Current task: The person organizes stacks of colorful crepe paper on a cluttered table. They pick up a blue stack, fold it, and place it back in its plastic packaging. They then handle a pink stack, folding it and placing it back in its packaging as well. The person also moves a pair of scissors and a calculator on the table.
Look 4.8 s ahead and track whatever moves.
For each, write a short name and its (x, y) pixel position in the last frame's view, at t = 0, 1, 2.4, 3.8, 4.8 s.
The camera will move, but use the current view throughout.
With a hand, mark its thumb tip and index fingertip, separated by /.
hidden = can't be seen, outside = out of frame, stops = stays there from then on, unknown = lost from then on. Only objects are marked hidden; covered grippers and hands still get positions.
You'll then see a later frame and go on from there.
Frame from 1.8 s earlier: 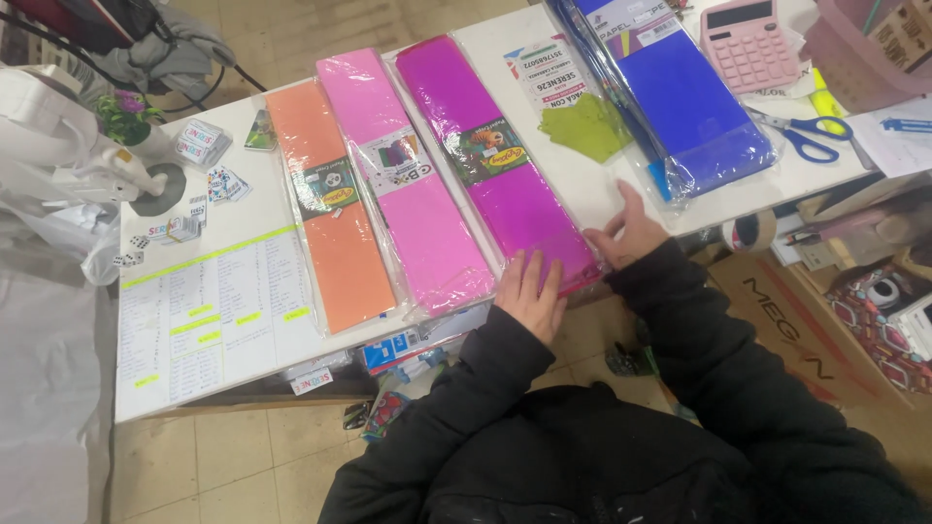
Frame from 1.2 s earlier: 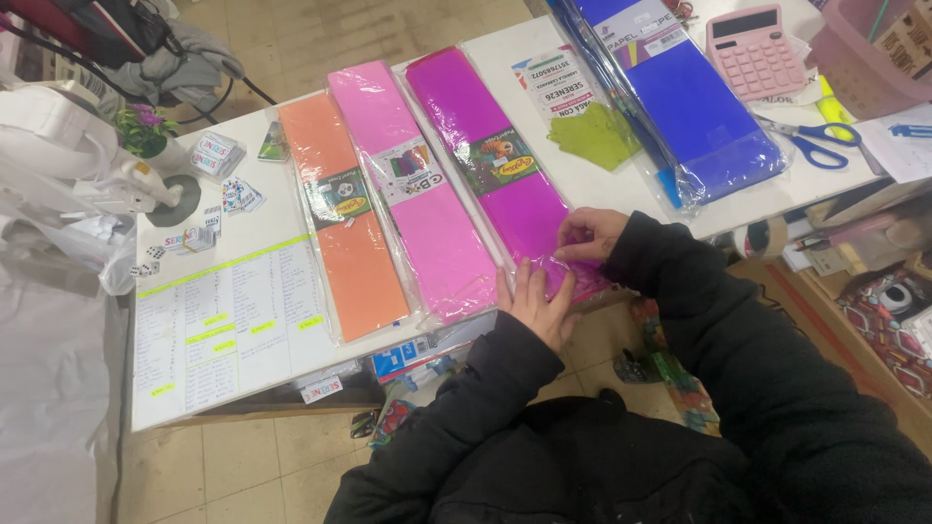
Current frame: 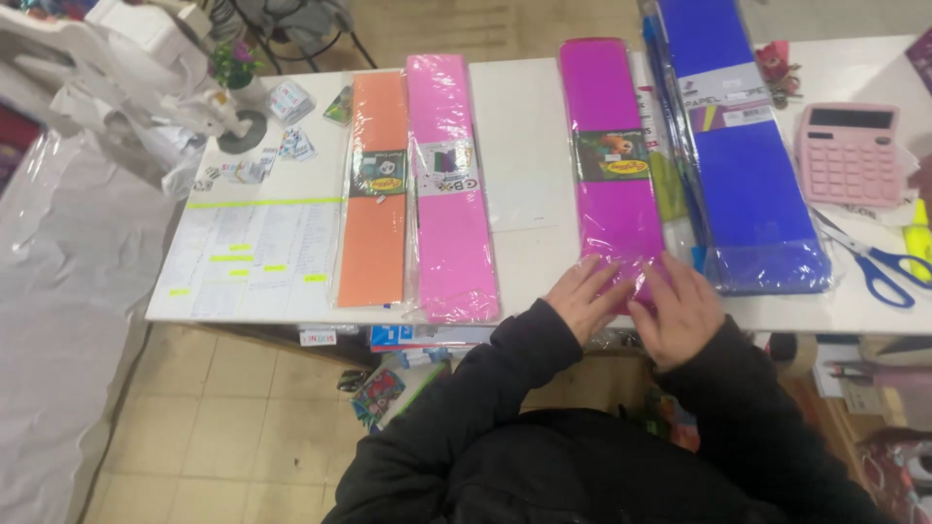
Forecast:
pink crepe paper pack: (449, 185) (452, 174) (455, 170) (452, 159) (435, 165)
left hand: (607, 313)/(628, 279) (455, 310)/(468, 304) (506, 269)/(524, 226) (461, 303)/(454, 295) (451, 319)/(444, 315)
right hand: (637, 304)/(656, 262) (459, 286)/(490, 295) (476, 280)/(494, 295) (487, 331)/(477, 306) (463, 308)/(460, 277)

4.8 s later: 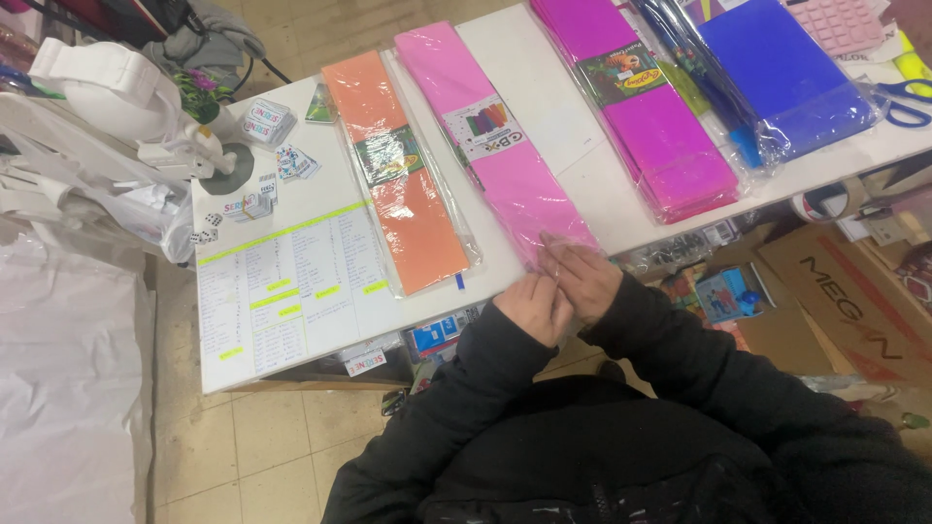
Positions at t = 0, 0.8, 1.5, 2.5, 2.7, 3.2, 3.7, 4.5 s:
pink crepe paper pack: (491, 146) (494, 147) (532, 194) (553, 197) (567, 201) (556, 202) (536, 193) (527, 192)
left hand: (562, 294)/(552, 294) (521, 232)/(522, 231) (509, 172)/(457, 164) (624, 337)/(620, 314) (631, 347)/(621, 310) (633, 338)/(630, 315) (591, 333)/(593, 319) (583, 304)/(594, 293)
right hand: (557, 283)/(545, 252) (562, 251)/(554, 212) (644, 317)/(631, 282) (669, 295)/(660, 287) (686, 299)/(683, 297) (659, 335)/(654, 311) (657, 301)/(653, 288) (659, 291)/(649, 284)

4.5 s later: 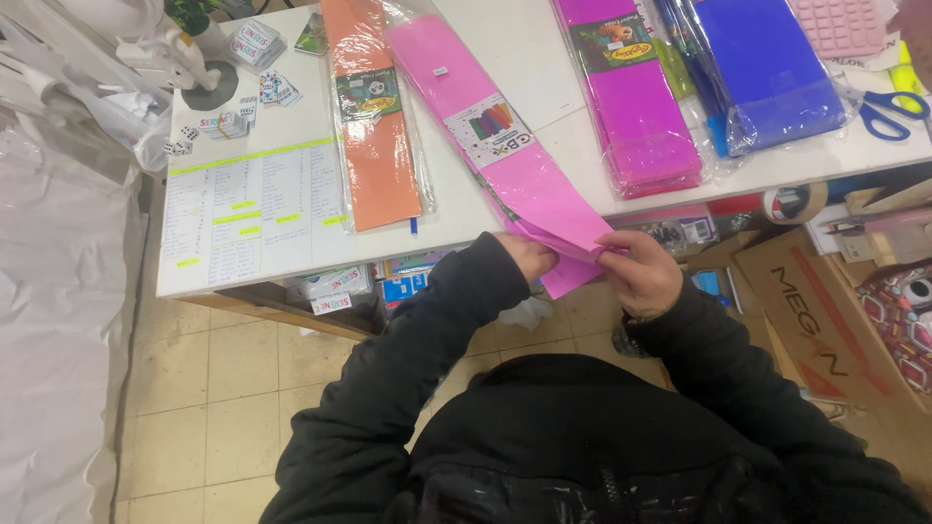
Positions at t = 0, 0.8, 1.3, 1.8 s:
left hand: (537, 269)/(550, 260) (544, 260)/(563, 242) (548, 278)/(559, 268) (550, 262)/(565, 242)
right hand: (610, 265)/(600, 256) (582, 272)/(588, 242) (588, 259)/(591, 242) (581, 280)/(591, 241)

